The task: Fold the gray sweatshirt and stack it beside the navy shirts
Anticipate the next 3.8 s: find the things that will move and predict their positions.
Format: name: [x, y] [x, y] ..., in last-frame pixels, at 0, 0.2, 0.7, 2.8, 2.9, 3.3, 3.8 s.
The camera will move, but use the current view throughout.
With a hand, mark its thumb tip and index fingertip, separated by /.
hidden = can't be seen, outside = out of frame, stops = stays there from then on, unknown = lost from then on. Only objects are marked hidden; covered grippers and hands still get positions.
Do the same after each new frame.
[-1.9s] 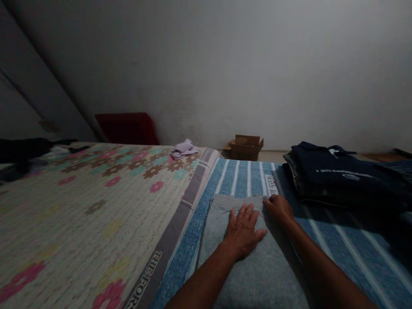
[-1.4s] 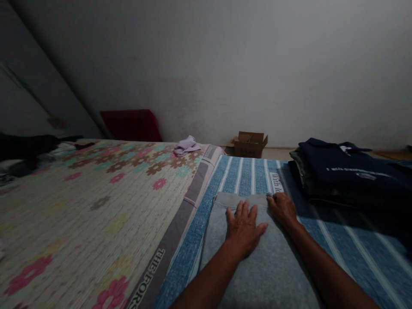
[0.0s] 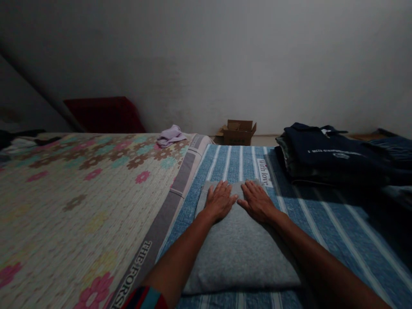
gray sweatshirt with black lettering: [239, 227] [239, 227] [239, 227] [235, 227] [235, 227] [235, 227] [224, 207]
left hand: [236, 197]/[232, 188] [235, 196]/[232, 187] [201, 207]/[201, 206] [212, 186]/[207, 187] [213, 186]/[208, 186] [213, 185]/[208, 183] [193, 161]/[192, 148]
right hand: [239, 201]/[242, 188] [239, 202]/[242, 187] [227, 234]/[230, 209] [249, 187]/[250, 181] [253, 191]/[252, 184] [253, 189]/[252, 184] [262, 159]/[265, 148]

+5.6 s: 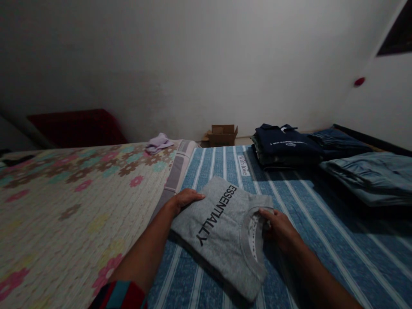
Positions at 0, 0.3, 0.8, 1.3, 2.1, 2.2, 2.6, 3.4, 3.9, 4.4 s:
gray sweatshirt with black lettering: [222, 232] [223, 231] [243, 233] [251, 242] [251, 238] stops
right hand: [258, 209]/[259, 212] [258, 213]/[259, 210] [246, 177]/[241, 174] [258, 177]/[258, 179] [255, 219]/[261, 201] [257, 212]/[264, 196] [255, 215]/[263, 197] [255, 233]/[257, 214] [272, 239]/[274, 223] [281, 258]/[285, 237]

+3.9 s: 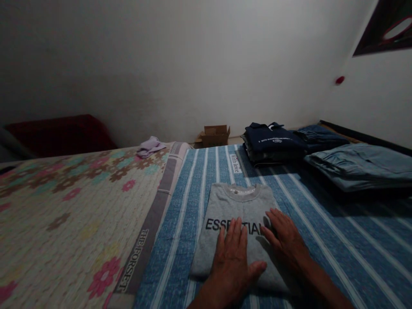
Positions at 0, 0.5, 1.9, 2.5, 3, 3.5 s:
left hand: [263, 264]/[247, 228] [265, 269]/[248, 235] [205, 215]/[205, 220] [212, 209]/[206, 217] [215, 213]/[213, 218] [218, 211]/[216, 213]
right hand: [262, 230]/[263, 215] [270, 246]/[274, 227] [274, 234]/[278, 244] [271, 230]/[271, 235] [271, 234]/[271, 240] [269, 228]/[262, 226]

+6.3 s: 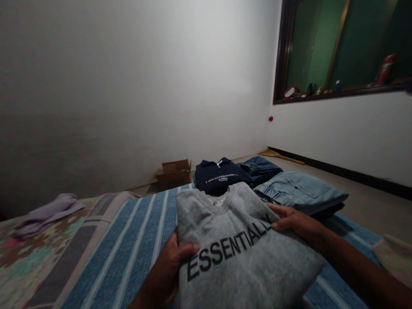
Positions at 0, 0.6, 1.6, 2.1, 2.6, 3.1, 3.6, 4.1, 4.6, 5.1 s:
gray sweatshirt with black lettering: [235, 251] [288, 194] [289, 193] [289, 194] [297, 191] stops
left hand: [203, 246]/[197, 220] [265, 191]/[259, 187] [269, 187]/[263, 185] [272, 193]/[262, 187] [297, 235]/[289, 208] [279, 287]/[280, 262] outside outside outside outside

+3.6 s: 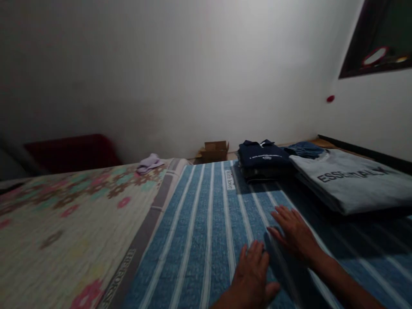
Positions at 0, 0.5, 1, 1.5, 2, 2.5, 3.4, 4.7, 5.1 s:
left hand: [282, 291]/[272, 255] [270, 295]/[262, 259] [222, 259]/[221, 242] [220, 258]/[220, 241] [221, 254]/[221, 239] [225, 249]/[224, 237] [259, 227]/[259, 221] [302, 159]/[303, 155] [310, 159]/[311, 158]
right hand: [273, 226]/[273, 214] [263, 248]/[265, 230] [262, 243]/[263, 226] [262, 241]/[262, 225] [263, 238]/[263, 226] [265, 234]/[268, 229] [273, 217]/[271, 223] [267, 222]/[275, 232] [267, 222]/[276, 231]

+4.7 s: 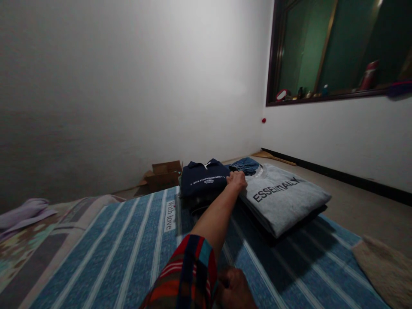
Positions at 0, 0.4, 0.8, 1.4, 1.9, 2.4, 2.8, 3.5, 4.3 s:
gray sweatshirt with black lettering: [280, 194] [278, 194] [262, 165] [7, 288] outside outside outside outside outside
navy collared shirt with white lettering: [205, 178] [205, 178] [205, 178] [205, 178] [205, 178] [205, 178] [205, 178] [205, 178] [193, 224]
left hand: [244, 183]/[244, 178] [249, 184]/[250, 182] [211, 121]/[207, 123] outside unknown
right hand: [211, 284]/[221, 298] [211, 283]/[222, 295] [211, 280]/[223, 299] [213, 290]/outside [143, 275]/[141, 264] [153, 200]/[159, 202] outside [151, 242]/[153, 236] [175, 271]/[170, 279]

